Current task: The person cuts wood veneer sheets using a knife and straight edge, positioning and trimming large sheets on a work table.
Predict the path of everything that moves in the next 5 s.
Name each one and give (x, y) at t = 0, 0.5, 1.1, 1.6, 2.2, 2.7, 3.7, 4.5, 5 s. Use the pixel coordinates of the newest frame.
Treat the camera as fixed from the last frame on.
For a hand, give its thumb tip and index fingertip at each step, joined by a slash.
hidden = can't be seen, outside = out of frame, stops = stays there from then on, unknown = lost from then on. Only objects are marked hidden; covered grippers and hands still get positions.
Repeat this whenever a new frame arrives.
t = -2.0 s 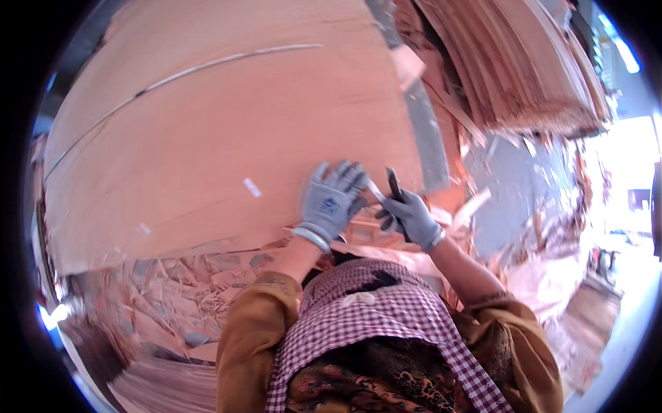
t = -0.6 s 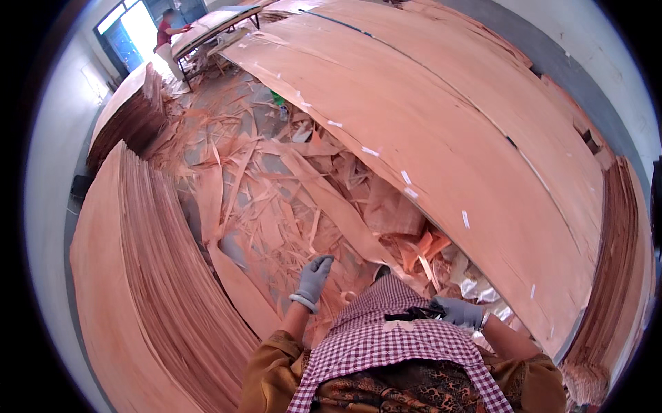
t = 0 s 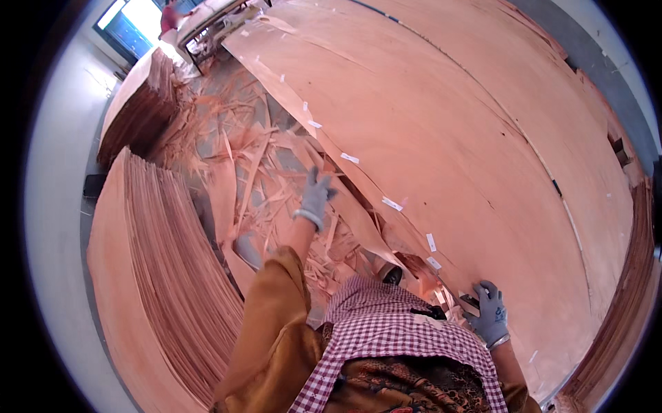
black utility knife: (471, 301) (465, 302) (456, 302) (471, 298) (537, 233) (480, 225) (490, 223) (385, 302) (378, 307)
large wood veneer sheet: (450, 145) (450, 145) (434, 172) (445, 177) (439, 125) (435, 123) (461, 136) (440, 209) (409, 198)
left hand: (325, 177)/(316, 167) (334, 183)/(335, 179) (313, 129)/(313, 130) (310, 99)/(307, 100) (343, 84)/(342, 87) (355, 76)/(354, 84) (339, 64)/(339, 62) (273, 142)/(280, 145) (268, 151)/(271, 149)
right hand: (468, 313)/(477, 289) (459, 305)/(474, 290) (452, 309)/(473, 288) (473, 305)/(478, 298) (535, 237)/(539, 240) (474, 232)/(488, 215) (496, 231)/(502, 220) (390, 316)/(397, 310) (385, 317)/(393, 309)

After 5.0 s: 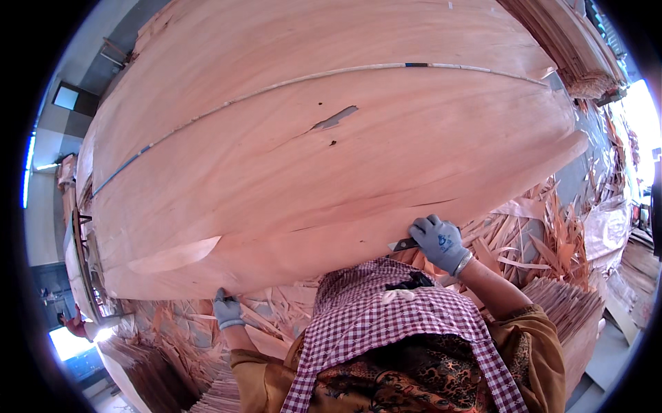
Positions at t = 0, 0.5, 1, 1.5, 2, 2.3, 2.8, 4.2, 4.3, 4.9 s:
black utility knife: (405, 245) (407, 249) (412, 286) (444, 286) (465, 293) (503, 270) (536, 258) (546, 61) (542, 57) (535, 38)
large wood veneer sheet: (316, 165) (307, 157) (330, 101) (330, 101) (330, 101) (330, 101) (330, 101) (330, 101) (330, 101) (519, 35)
left hand: (219, 287)/(218, 284) (208, 231)/(205, 222) (257, 98)/(257, 96) (331, 113)/(330, 91) (357, 124)/(358, 105) (485, 110)/(485, 102) (550, 81)/(549, 74) (540, 91)/(534, 72) (541, 89)/(535, 70) (542, 52)/(538, 51)
right hand: (419, 241)/(414, 230) (408, 252)/(408, 240) (407, 293)/(412, 287) (446, 294)/(446, 291) (465, 298)/(463, 295) (504, 276)/(502, 273) (537, 264)/(536, 260) (542, 56)/(539, 55) (540, 53)/(537, 52) (535, 45)/(533, 42)

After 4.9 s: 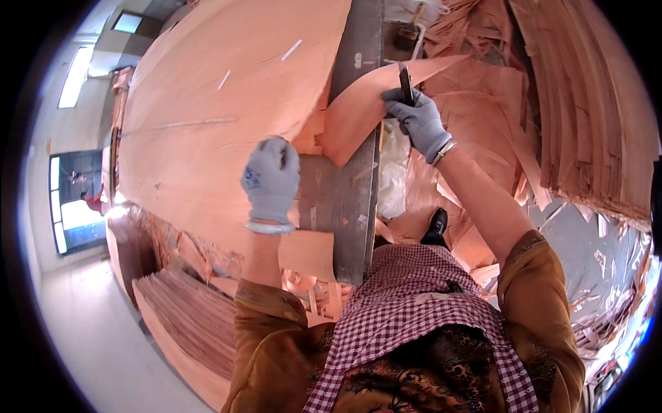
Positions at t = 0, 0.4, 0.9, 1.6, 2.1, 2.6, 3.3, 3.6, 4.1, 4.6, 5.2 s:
black utility knife: (407, 87) (355, 39) (451, 105) (464, 247) (483, 267) (515, 197) (515, 174) (516, 169) (569, 88) (144, 272) (287, 165)
large wood veneer sheet: (212, 139) (202, 132) (218, 153) (235, 157) stops
short tapered veneer scrap: (364, 103) (342, 76) (371, 74) stops
long veneer strip: hidden hidden hidden (525, 150) (525, 150) (525, 150) (521, 150) (515, 153) (548, 113) (279, 224) (276, 210)
left hand: (290, 150)/(285, 146) (269, 150)/(267, 147) (332, 181)/(321, 169) (310, 178)/(298, 157) (363, 130)/(345, 100) (338, 147)/(315, 118) (341, 141)/(308, 115) (340, 152)/(308, 128) (399, 138)/(370, 109) (268, 333)/(243, 306) (249, 216)/(249, 221)
right hand: (387, 105)/(386, 97) (357, 54)/(355, 49) (439, 111)/(436, 110) (456, 258)/(456, 257) (475, 272)/(473, 273) (513, 202)/(515, 199) (516, 178)/(519, 178) (514, 175)/(514, 167) (563, 111)/(554, 86) (224, 293)/(153, 242) (298, 182)/(300, 172)

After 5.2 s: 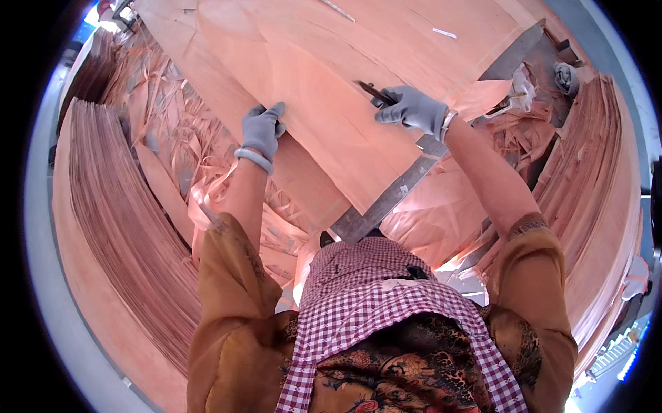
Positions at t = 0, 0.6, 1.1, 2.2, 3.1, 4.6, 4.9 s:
black utility knife: (376, 94) (377, 98) (362, 126) (254, 75) (359, 183) (349, 93) (416, 144)
long veneer strip: (326, 119) (322, 118) (316, 97) (306, 115) (332, 124) (333, 128) (339, 119)
left hand: (280, 102)/(275, 106) (278, 113)/(247, 101) (291, 96)/(281, 83) (247, 83)/(238, 71) (303, 97)/(291, 73) (305, 102)/(292, 80) (304, 102)/(290, 81)
right hand: (376, 115)/(376, 109) (375, 117)/(381, 109) (360, 137)/(355, 116) (264, 87)/(275, 88) (372, 205)/(381, 197) (358, 104)/(372, 104) (422, 156)/(432, 157)

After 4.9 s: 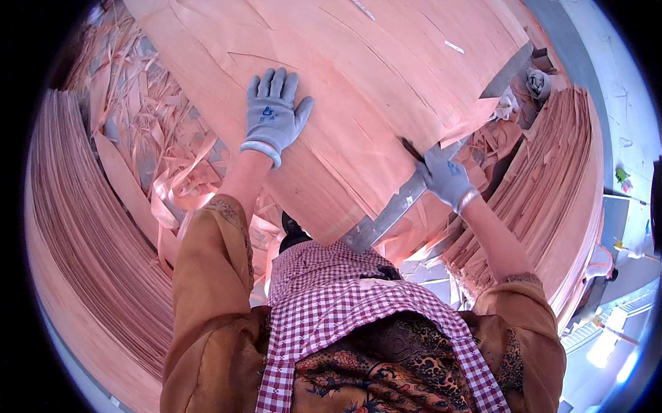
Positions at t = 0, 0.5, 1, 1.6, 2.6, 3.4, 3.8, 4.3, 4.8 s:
black utility knife: (414, 152) (391, 166) (349, 159) (349, 160) (497, 203) (236, 35) (246, 33) (297, 49) (339, 72)
long veneer strip: (336, 119) (304, 94) (312, 95) (305, 118) (327, 122) stops
short white tape strip: hidden hidden hidden hidden (488, 227) (221, 58) (244, 53) (294, 66) (347, 88)
left hand: (305, 100)/(292, 74) (310, 102)/(293, 76) (322, 72)/(324, 47) (145, 184)/(144, 179) (249, 211)/(241, 198) (261, 80)/(246, 74) (262, 81)/(242, 68) (258, 78)/(240, 53) (351, 114)/(338, 90)
right hand: (420, 165)/(427, 165) (391, 174)/(393, 167) (354, 172)/(360, 164) (354, 172)/(357, 164) (497, 220)/(490, 220) (247, 49)/(244, 53) (260, 46)/(259, 46) (311, 68)/(315, 68) (353, 88)/(353, 87)

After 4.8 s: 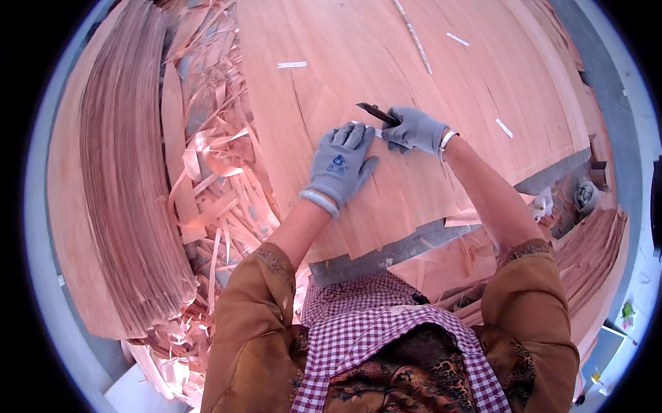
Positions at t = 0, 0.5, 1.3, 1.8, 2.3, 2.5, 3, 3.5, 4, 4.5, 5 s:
black utility knife: (380, 115) (364, 119) (316, 153) (518, 221) (535, 205) (535, 209) (546, 298) (526, 285) (534, 206) (523, 218) (522, 215)
short white tape strip: (374, 132) (348, 144) (316, 164) stops
long white tape strip: hidden hidden hidden hidden hidden hidden (540, 273) (505, 264) (518, 241) (514, 216) (512, 208)
left hand: (373, 158)/(371, 131) (328, 159)/(327, 138) (328, 189)/(316, 159) (349, 194)/(360, 174) (486, 267)/(495, 259) (501, 255)/(506, 247) (533, 255)/(548, 245) (504, 255)/(503, 252) (506, 231)/(507, 228) (475, 197)/(473, 185) (323, 320)/(313, 320)
right hand: (386, 134)/(387, 134) (362, 141)/(359, 141) (329, 162)/(336, 152) (507, 223)/(500, 223) (530, 207)/(531, 208) (529, 213)/(530, 213) (537, 300)/(533, 300) (526, 283)/(526, 280) (528, 215)/(527, 211) (522, 221)/(521, 212) (522, 220)/(522, 214)

